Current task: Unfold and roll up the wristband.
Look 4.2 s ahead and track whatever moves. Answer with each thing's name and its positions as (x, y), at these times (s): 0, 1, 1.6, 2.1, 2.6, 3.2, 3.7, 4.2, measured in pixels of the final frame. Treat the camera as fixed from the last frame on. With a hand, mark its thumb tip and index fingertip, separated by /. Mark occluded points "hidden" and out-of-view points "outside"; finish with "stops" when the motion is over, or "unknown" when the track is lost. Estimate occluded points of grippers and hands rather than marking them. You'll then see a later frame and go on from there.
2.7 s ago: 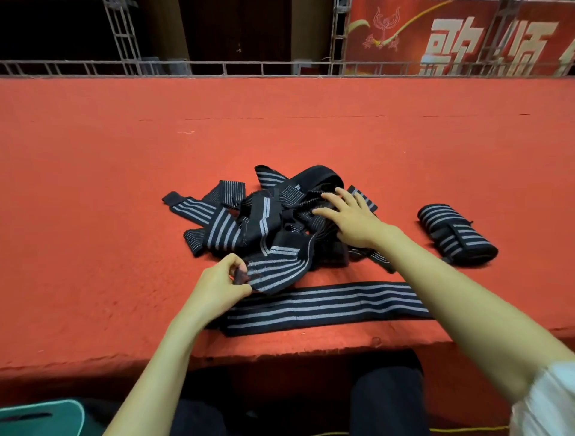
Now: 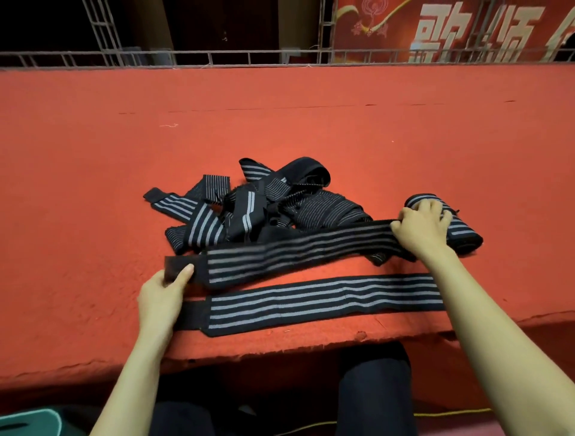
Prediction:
grey-striped wristband with velcro patch: (199, 222) (199, 222) (200, 208) (218, 226) (205, 244) (197, 232) (201, 260) (211, 283)
black band with double white stripe: (248, 213) (248, 213) (248, 213) (248, 188) (230, 191) (234, 207) (198, 186) (198, 186)
left hand: (194, 266)/(192, 272) (249, 242)/(253, 240) (194, 199)/(189, 185) (216, 216)/(222, 203) (208, 240)/(192, 238) (184, 213)/(185, 208) (212, 238)/(213, 233) (187, 226)/(175, 223)
right hand: (398, 220)/(405, 217) (299, 235)/(297, 219) (234, 232)/(235, 222) (245, 198)/(236, 209) (222, 212)/(220, 205) (256, 193)/(256, 200) (201, 212)/(212, 231) (227, 255)/(223, 256)

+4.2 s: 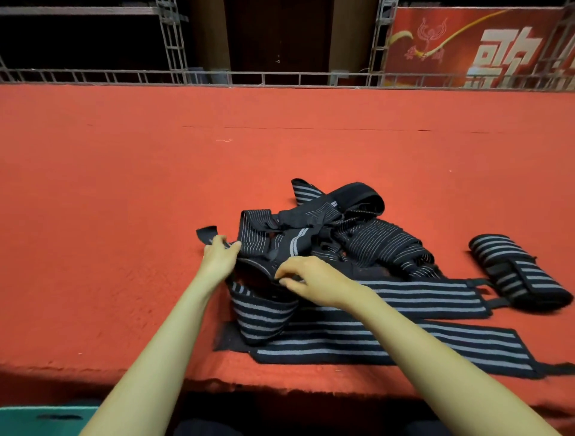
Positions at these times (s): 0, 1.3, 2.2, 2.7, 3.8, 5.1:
grey-striped wristband with velcro patch: (261, 306) (253, 297) (297, 298) (299, 295) (301, 306) (321, 270)
black band with thin pinstripes: (255, 230) (267, 209) (257, 224) (234, 240) (232, 244) (232, 244)
left hand: (242, 244)/(230, 239) (243, 240)/(232, 219) (254, 226)/(261, 230) (213, 227)/(189, 216) (273, 275)/(281, 268) (207, 237)/(209, 236)
right hand: (281, 280)/(276, 280) (257, 216)/(266, 232) (311, 247)/(303, 248) (320, 247)/(313, 246) (302, 255)/(289, 258) (354, 246)/(354, 242)

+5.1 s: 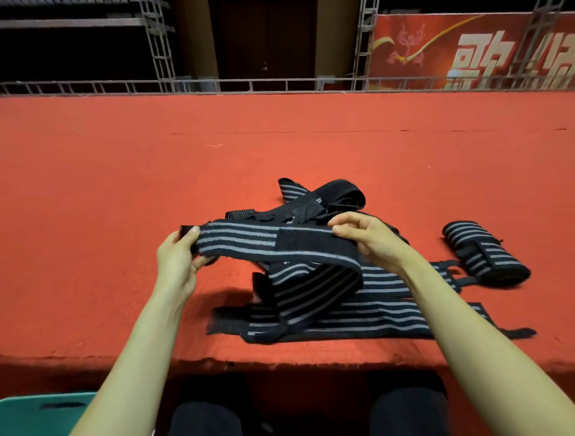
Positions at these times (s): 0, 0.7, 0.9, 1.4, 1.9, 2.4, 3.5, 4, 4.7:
grey-striped wristband with velcro patch: (301, 252) (304, 291) (301, 292) (294, 293) (308, 285) (322, 278) (340, 311) (347, 311) (347, 308)
left hand: (199, 229)/(200, 228) (291, 294)/(271, 272) (280, 296)/(271, 268) (258, 302)/(236, 269) (252, 230)/(247, 220) (225, 260)/(222, 256) (231, 288)/(229, 284) (229, 287)/(230, 285) (220, 285)/(220, 281)
right hand: (331, 232)/(331, 228) (324, 280)/(319, 279) (311, 288)/(315, 281) (308, 292)/(317, 277) (320, 289)/(337, 276) (361, 269)/(376, 271) (388, 307)/(398, 289) (375, 333)/(377, 291) (392, 318)/(402, 294)

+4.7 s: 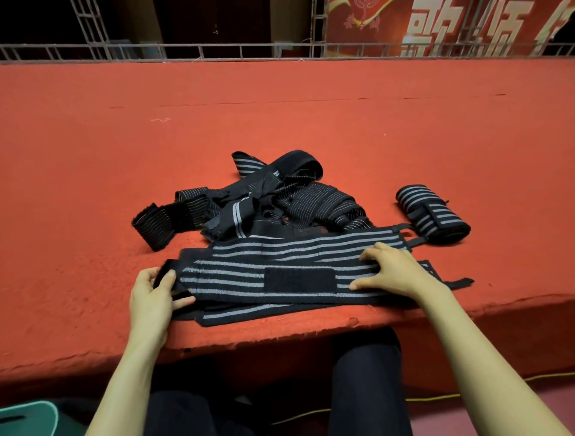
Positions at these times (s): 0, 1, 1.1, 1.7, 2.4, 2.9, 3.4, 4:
grey-striped wristband with velcro patch: (305, 280) (304, 251) (303, 251) (302, 252) (300, 253) (309, 252) stops
left hand: (169, 270)/(169, 266) (204, 255)/(191, 254) (201, 253)/(194, 255) (200, 247)/(195, 256) (195, 255)/(186, 261) (195, 255)/(173, 259) (188, 252)/(195, 254) (172, 251)/(182, 250)
right hand: (348, 284)/(358, 260) (313, 265)/(320, 234) (312, 264)/(317, 234) (293, 263)/(298, 238) (289, 267)/(292, 239) (235, 265)/(230, 258) (239, 272)/(232, 260) (188, 279)/(195, 255)

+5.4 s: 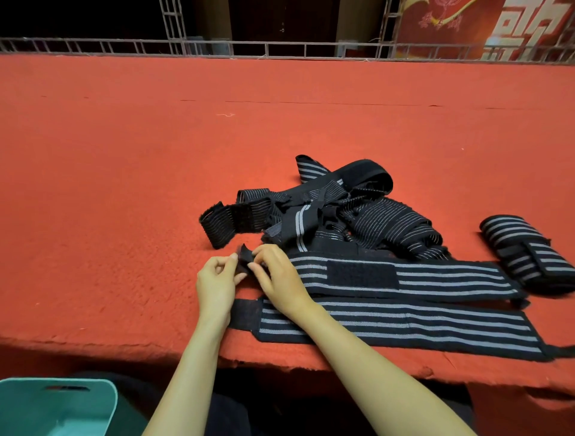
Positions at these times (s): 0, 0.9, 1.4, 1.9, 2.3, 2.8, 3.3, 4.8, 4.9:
grey-striped wristband with velcro patch: (373, 276) (381, 276) (385, 277) (402, 280) (402, 279) (409, 278) (415, 280) (392, 277) (392, 277)
left hand: (233, 254)/(239, 262) (263, 256)/(268, 259) (275, 261)/(267, 256) (306, 271)/(305, 266) (301, 276)/(276, 259) (304, 276)/(305, 246) (327, 273)/(336, 262) (333, 278)/(319, 258) (335, 276)/(315, 260)
right hand: (253, 261)/(257, 266) (291, 290)/(287, 274) (296, 289)/(291, 276) (340, 294)/(339, 267) (339, 292)/(341, 268) (341, 293)/(341, 268) (343, 293)/(340, 261) (353, 280)/(342, 262) (346, 283)/(343, 266)

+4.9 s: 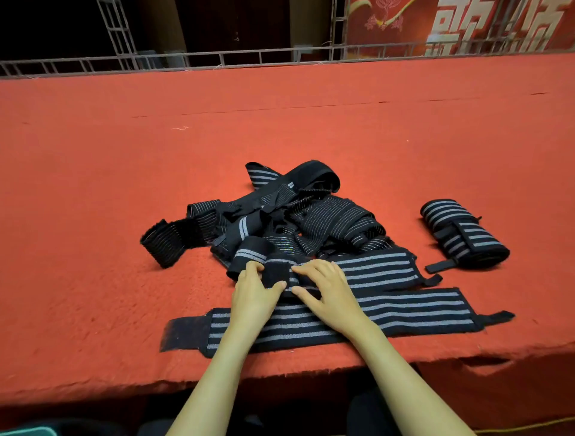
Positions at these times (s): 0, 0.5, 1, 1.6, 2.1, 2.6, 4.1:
grey-striped wristband with velcro patch: (337, 272) (325, 271) (346, 266) (340, 270) (334, 270) (333, 268) (348, 273)
black band with double white stripe: (245, 239) (245, 239) (245, 239) (272, 236) (245, 254) stops
left hand: (284, 280)/(263, 266) (299, 277)/(281, 260) (335, 267)/(333, 258) (294, 263)/(297, 249) (226, 273)/(228, 269) (316, 263)/(308, 250) (344, 278)/(321, 256)
right hand: (292, 286)/(291, 268) (313, 281)/(305, 269) (347, 250)/(339, 254) (316, 267)/(322, 244) (326, 264)/(330, 245) (332, 268)/(345, 239) (353, 268)/(359, 271)

